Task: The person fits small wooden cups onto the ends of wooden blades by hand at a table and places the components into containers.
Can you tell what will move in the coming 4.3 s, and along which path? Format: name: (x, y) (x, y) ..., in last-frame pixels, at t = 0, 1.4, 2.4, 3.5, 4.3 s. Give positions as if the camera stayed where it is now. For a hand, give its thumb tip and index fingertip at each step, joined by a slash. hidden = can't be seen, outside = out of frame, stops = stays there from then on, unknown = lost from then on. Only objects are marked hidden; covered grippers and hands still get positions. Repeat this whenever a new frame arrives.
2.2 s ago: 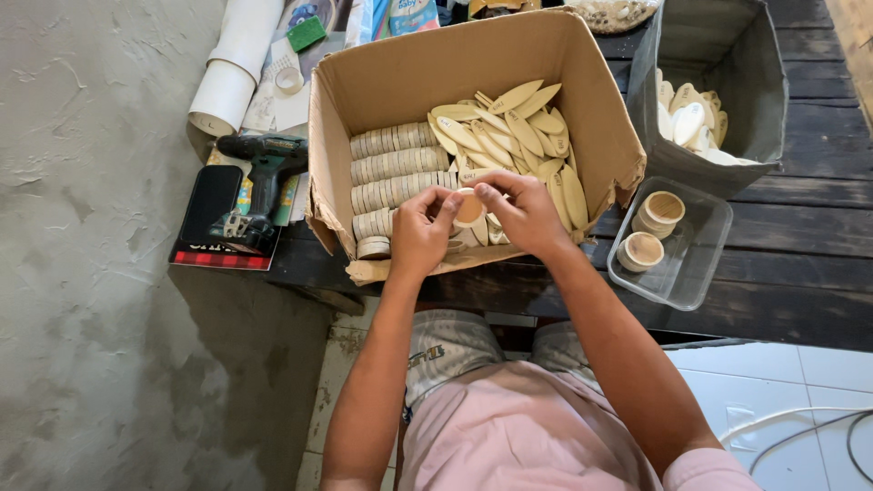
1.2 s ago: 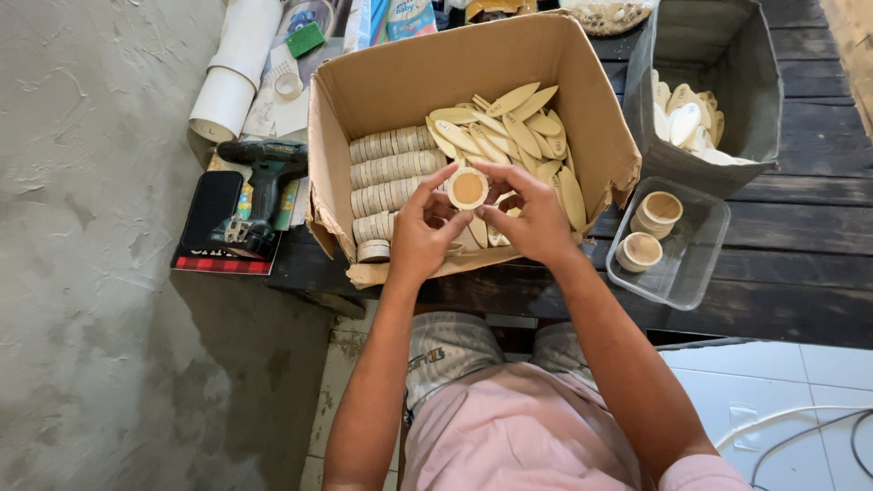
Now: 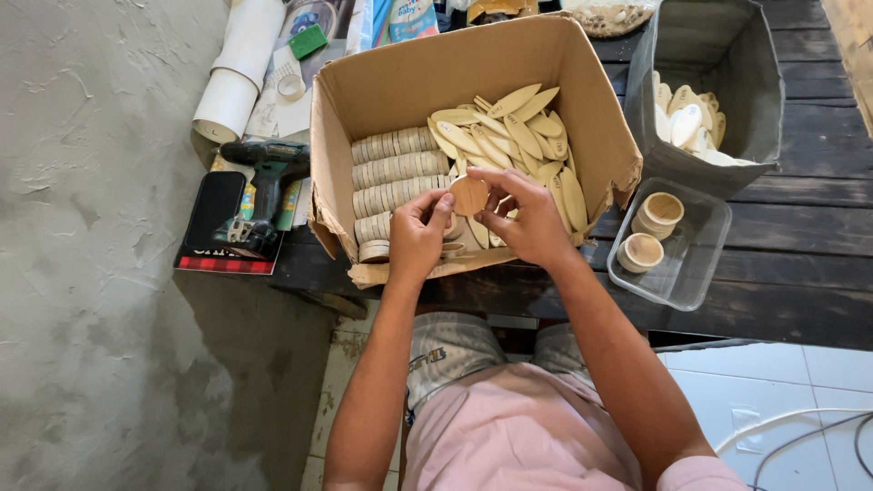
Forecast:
small round wooden cup: (468, 196) (659, 239) (646, 247) stops
small round wooden cup: hidden hidden hidden (443, 245) (463, 196)
left hand: (449, 196)/(459, 199) (459, 202)/(464, 207) (457, 200)/(462, 210) (409, 189)/(424, 201) (445, 197)/(459, 199)
right hand: (477, 215)/(471, 171) (641, 263)/(666, 213) (631, 261)/(666, 233) (455, 244)/(449, 242) (467, 208)/(469, 202)

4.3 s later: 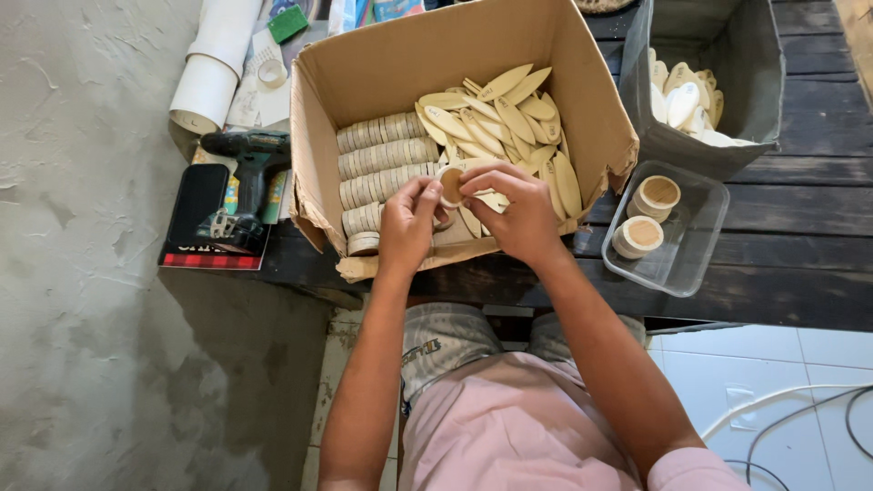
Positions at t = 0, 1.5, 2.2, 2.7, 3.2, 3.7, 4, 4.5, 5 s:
small round wooden cup: (453, 185) (454, 183) (464, 178) (463, 180) (458, 181) (457, 178) (457, 185) (519, 204) (651, 225)
left hand: (435, 187)/(449, 188) (459, 210)/(445, 158) (452, 205)/(449, 154) (459, 199)/(449, 166) (441, 192)/(440, 162) (455, 198)/(443, 159) (443, 190)/(447, 188) (440, 186)/(452, 182) (441, 188)/(455, 189)
right hand: (457, 197)/(460, 191) (476, 190)/(472, 167) (463, 203)/(468, 150) (482, 188)/(475, 167) (467, 206)/(473, 150) (467, 203)/(470, 159) (465, 196)/(466, 188) (501, 224)/(529, 177) (639, 240)/(667, 216)

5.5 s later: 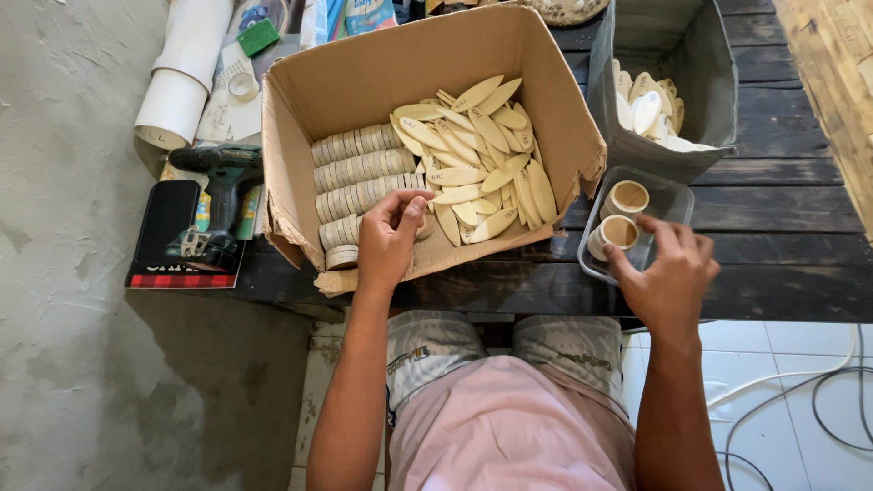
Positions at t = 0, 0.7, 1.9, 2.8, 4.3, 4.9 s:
small round wooden cup: hidden (391, 251) (422, 203) (434, 210) (433, 189) (437, 197)
left hand: (420, 198)/(434, 199) (345, 201)/(359, 201) (411, 197)/(416, 199) (418, 198)/(430, 204) (425, 202)/(421, 176) (420, 200)/(426, 189)
right hand: (609, 249)/(638, 222) (412, 244)/(405, 220) (438, 197)/(439, 198) (433, 239)/(421, 184) (447, 203)/(442, 181) (437, 220)/(434, 170)

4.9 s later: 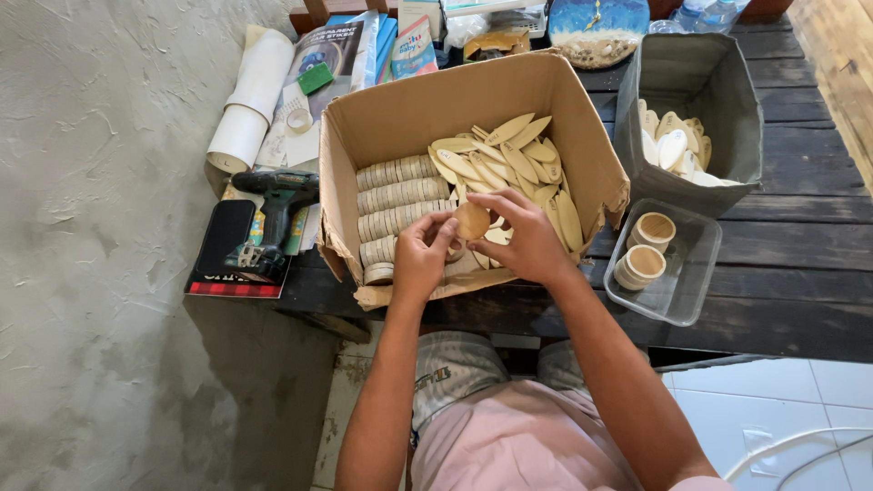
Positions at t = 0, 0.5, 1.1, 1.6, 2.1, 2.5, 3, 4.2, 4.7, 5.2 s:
small round wooden cup: (471, 221) (471, 218) (469, 220) (529, 243) (657, 258) (646, 259) stops
left hand: (455, 223)/(460, 214) (455, 229)/(460, 199) (457, 220)/(459, 226) (452, 218)/(459, 220) (454, 219)/(463, 223) (454, 219)/(463, 224) (446, 218)/(455, 217) (472, 236)/(469, 202) (462, 233)/(452, 193) (458, 225)/(459, 192)
right hand: (469, 242)/(469, 196) (470, 239)/(470, 202) (469, 242)/(469, 199) (516, 264)/(524, 218) (644, 272)/(663, 239) (637, 276)/(657, 238) (514, 235)/(512, 216) (503, 227)/(509, 205) (496, 231)/(492, 217) (468, 255)/(476, 245)

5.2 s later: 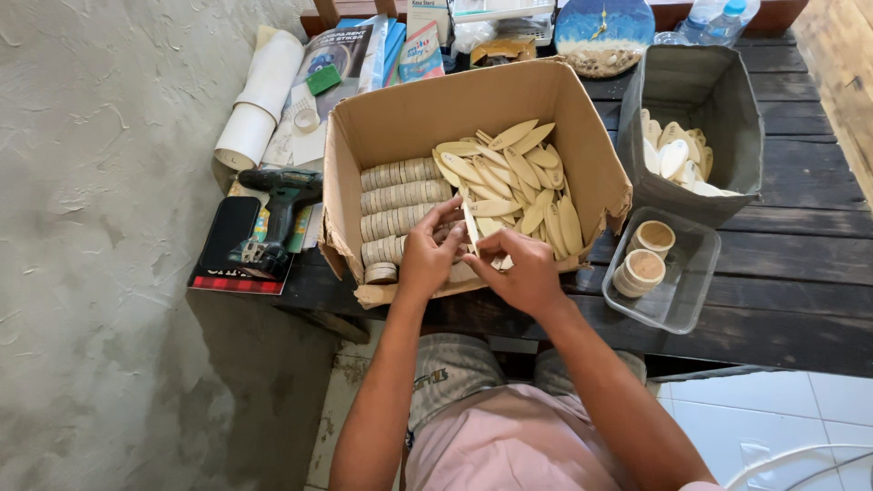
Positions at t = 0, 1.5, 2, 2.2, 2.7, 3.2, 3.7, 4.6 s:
flat oval wooden blade: (471, 226) (678, 137) (695, 169) hidden hidden hidden hidden hidden
flat oval wooden blade: hidden hidden hidden hidden hidden hidden (485, 231) (480, 213)
left hand: (459, 229)/(461, 196) (450, 219)/(460, 218) (454, 228)/(459, 222) (454, 226)/(459, 220) (454, 226)/(459, 222) (441, 220)/(448, 216) (450, 223)/(453, 217) (449, 227)/(448, 204)
right hand: (468, 258)/(476, 249) (732, 150)/(723, 145) (692, 165)/(692, 159) (672, 173)/(669, 166) (674, 169)/(682, 154) (484, 250)/(494, 235) (486, 256)/(485, 225) (506, 219)/(502, 198)

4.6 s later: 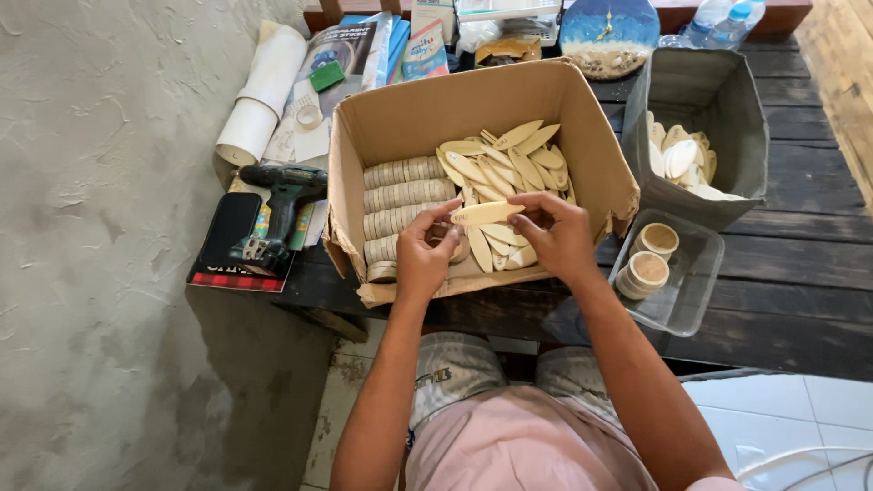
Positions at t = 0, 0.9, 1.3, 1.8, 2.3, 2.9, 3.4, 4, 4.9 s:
flat oval wooden blade: (487, 213) (479, 227) (474, 232) (481, 222) (494, 227) (736, 80) (685, 132) hidden hidden
left hand: (455, 226)/(455, 203) (457, 228)/(463, 199) (459, 225)/(463, 199) (458, 225)/(461, 208) (463, 228)/(470, 215) stops
right hand: (512, 220)/(509, 198) (483, 247)/(496, 243) (472, 255)/(491, 253) (501, 235)/(515, 214) (514, 236)/(518, 229) (772, 112)/(766, 112) (713, 148)/(700, 141) (667, 159)/(666, 150) (508, 241)/(511, 215)

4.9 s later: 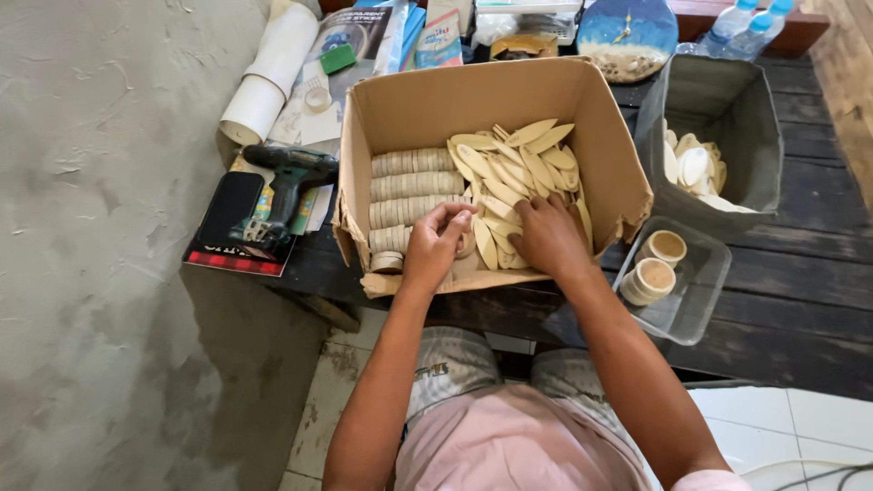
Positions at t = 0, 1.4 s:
left hand: (466, 214)/(475, 208) (482, 232)/(484, 215)

